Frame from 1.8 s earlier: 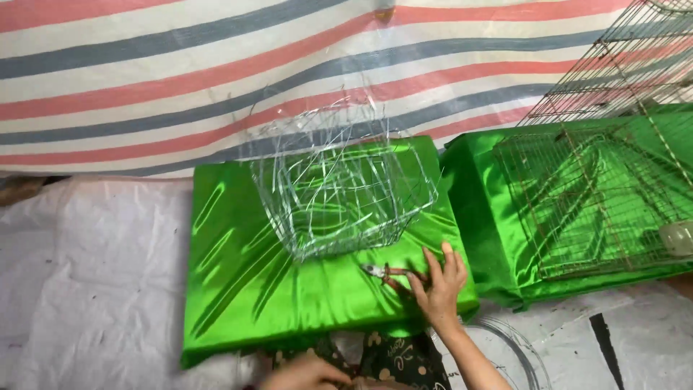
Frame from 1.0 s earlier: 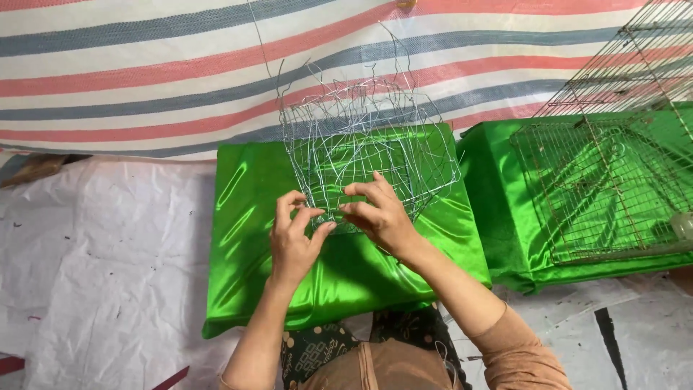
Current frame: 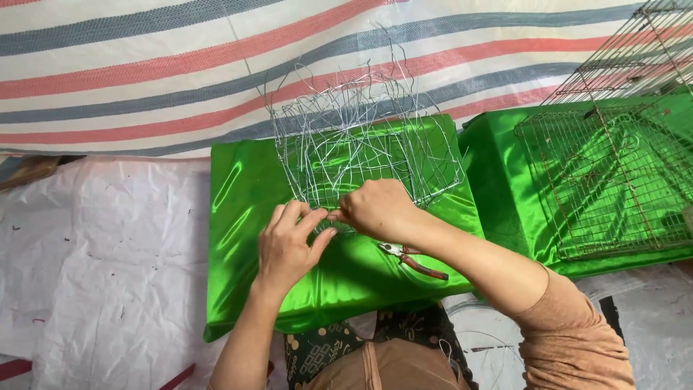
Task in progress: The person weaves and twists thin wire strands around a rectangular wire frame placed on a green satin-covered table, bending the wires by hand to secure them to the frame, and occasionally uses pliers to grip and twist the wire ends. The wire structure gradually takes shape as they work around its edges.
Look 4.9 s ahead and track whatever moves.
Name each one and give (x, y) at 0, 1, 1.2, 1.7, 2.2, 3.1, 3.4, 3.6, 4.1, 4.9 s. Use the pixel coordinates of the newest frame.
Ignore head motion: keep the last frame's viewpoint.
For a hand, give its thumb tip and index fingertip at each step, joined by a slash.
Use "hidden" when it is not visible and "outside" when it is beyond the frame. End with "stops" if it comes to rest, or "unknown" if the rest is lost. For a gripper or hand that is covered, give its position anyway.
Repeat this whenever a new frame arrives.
left hand: (334, 231)/(324, 216) (305, 163)/(252, 140) (311, 169)/(274, 149) (310, 176)/(263, 132) (315, 161)/(278, 125) (298, 141)/(282, 135) (306, 137)/(286, 138) (314, 144)/(284, 141) (302, 149)/(286, 138) (318, 203)/(316, 202)
right hand: (339, 211)/(362, 220) (332, 211)/(353, 206) (329, 209)/(353, 212) (328, 210)/(357, 221) (328, 209)/(357, 220) (324, 213)/(353, 225) (325, 212)/(352, 223) (325, 210)/(355, 224) (325, 212)/(358, 225) (334, 201)/(349, 214)

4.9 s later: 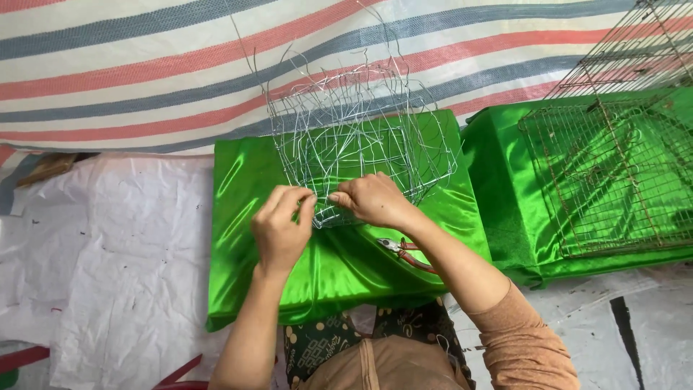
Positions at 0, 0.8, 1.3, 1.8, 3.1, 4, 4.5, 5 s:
left hand: (314, 195)/(312, 195) (309, 181)/(307, 176) (317, 195)/(318, 187) (318, 184)/(309, 185) (331, 216)/(317, 172) (322, 176)/(328, 174) (314, 166)/(319, 163) (351, 206)/(335, 181)
right hand: (332, 195)/(348, 208) (335, 188)/(344, 191) (337, 177)/(345, 174) (323, 191)/(335, 172) (343, 184)/(353, 156) (360, 181)/(349, 161) (345, 173)/(344, 170) (360, 176)/(370, 155)

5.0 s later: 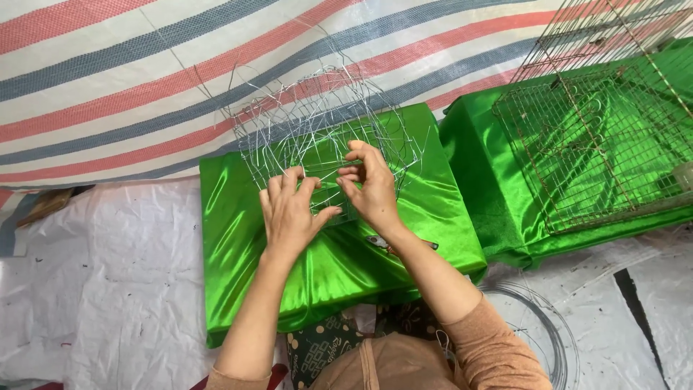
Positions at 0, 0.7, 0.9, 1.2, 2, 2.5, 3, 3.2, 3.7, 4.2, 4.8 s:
left hand: (336, 209)/(317, 188) (323, 190)/(317, 195) (331, 230)/(316, 179) (329, 218)/(320, 184) (310, 230)/(300, 206) (310, 227)/(302, 210) (297, 243)/(298, 200) (293, 237)/(298, 204) (309, 241)/(300, 205) (318, 233)/(300, 209) (311, 224)/(303, 208)
right hand: (341, 179)/(347, 158) (329, 187)/(333, 161) (332, 200)/(334, 179) (334, 206)/(330, 185) (337, 199)/(331, 183) (314, 205)/(312, 202) (310, 207)/(312, 207) (307, 232)/(310, 209) (310, 228)/(311, 207) (313, 223)/(311, 207) (325, 211)/(325, 197)

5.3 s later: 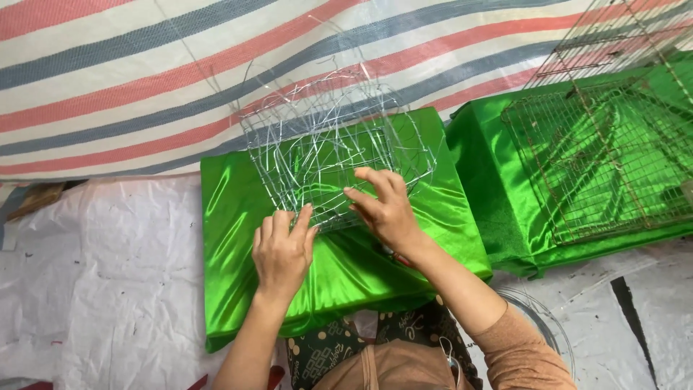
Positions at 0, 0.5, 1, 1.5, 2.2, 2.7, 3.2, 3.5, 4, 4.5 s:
left hand: (315, 226)/(309, 209) (331, 224)/(323, 201) (328, 194)/(326, 205) (322, 195)/(323, 196) (345, 216)/(329, 210) (344, 213)/(337, 207) (347, 211)/(343, 196) (342, 207)/(346, 195) (336, 204)/(350, 189) (337, 200)/(348, 192)
right hand: (345, 202)/(344, 190) (339, 201)/(344, 200) (375, 183)/(371, 186) (347, 239)/(343, 205) (355, 237)/(350, 214) (358, 231)/(350, 214) (356, 204)/(362, 197) (351, 227)/(352, 205) (354, 218)/(352, 193) (357, 206)/(354, 196)

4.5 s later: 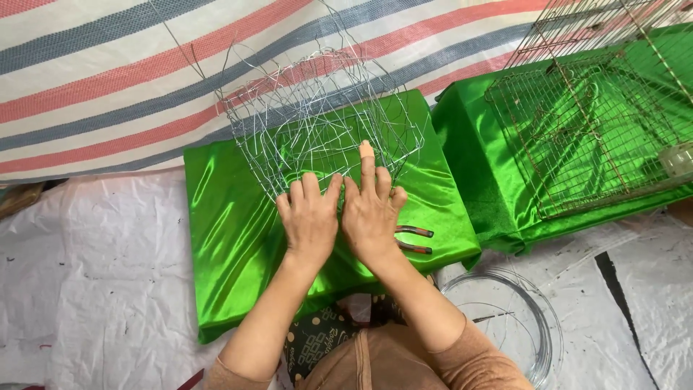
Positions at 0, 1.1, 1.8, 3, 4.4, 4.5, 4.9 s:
right hand: (349, 192)/(346, 182) (343, 190)/(339, 189) (343, 190)/(341, 189) (352, 189)/(352, 169) (347, 185)/(357, 183) (348, 183)/(358, 177) (349, 185)/(357, 177)

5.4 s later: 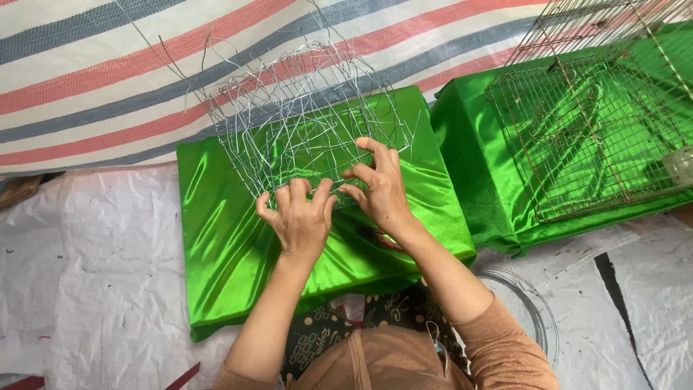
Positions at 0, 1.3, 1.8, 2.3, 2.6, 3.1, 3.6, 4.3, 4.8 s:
left hand: (332, 191)/(326, 183) (334, 193)/(327, 184) (332, 193)/(326, 187) (281, 215)/(249, 218) (321, 210)/(300, 181) (308, 210)/(305, 200) (326, 202)/(330, 187) (333, 199)/(330, 191) (332, 197)/(325, 188)
right hand: (339, 186)/(346, 177) (369, 198)/(365, 197) (340, 201)/(333, 189) (337, 195)/(333, 185) (334, 197)/(332, 187) (330, 199)/(330, 189) (331, 198)/(334, 190) (336, 193)/(331, 189) (328, 200)/(328, 186)

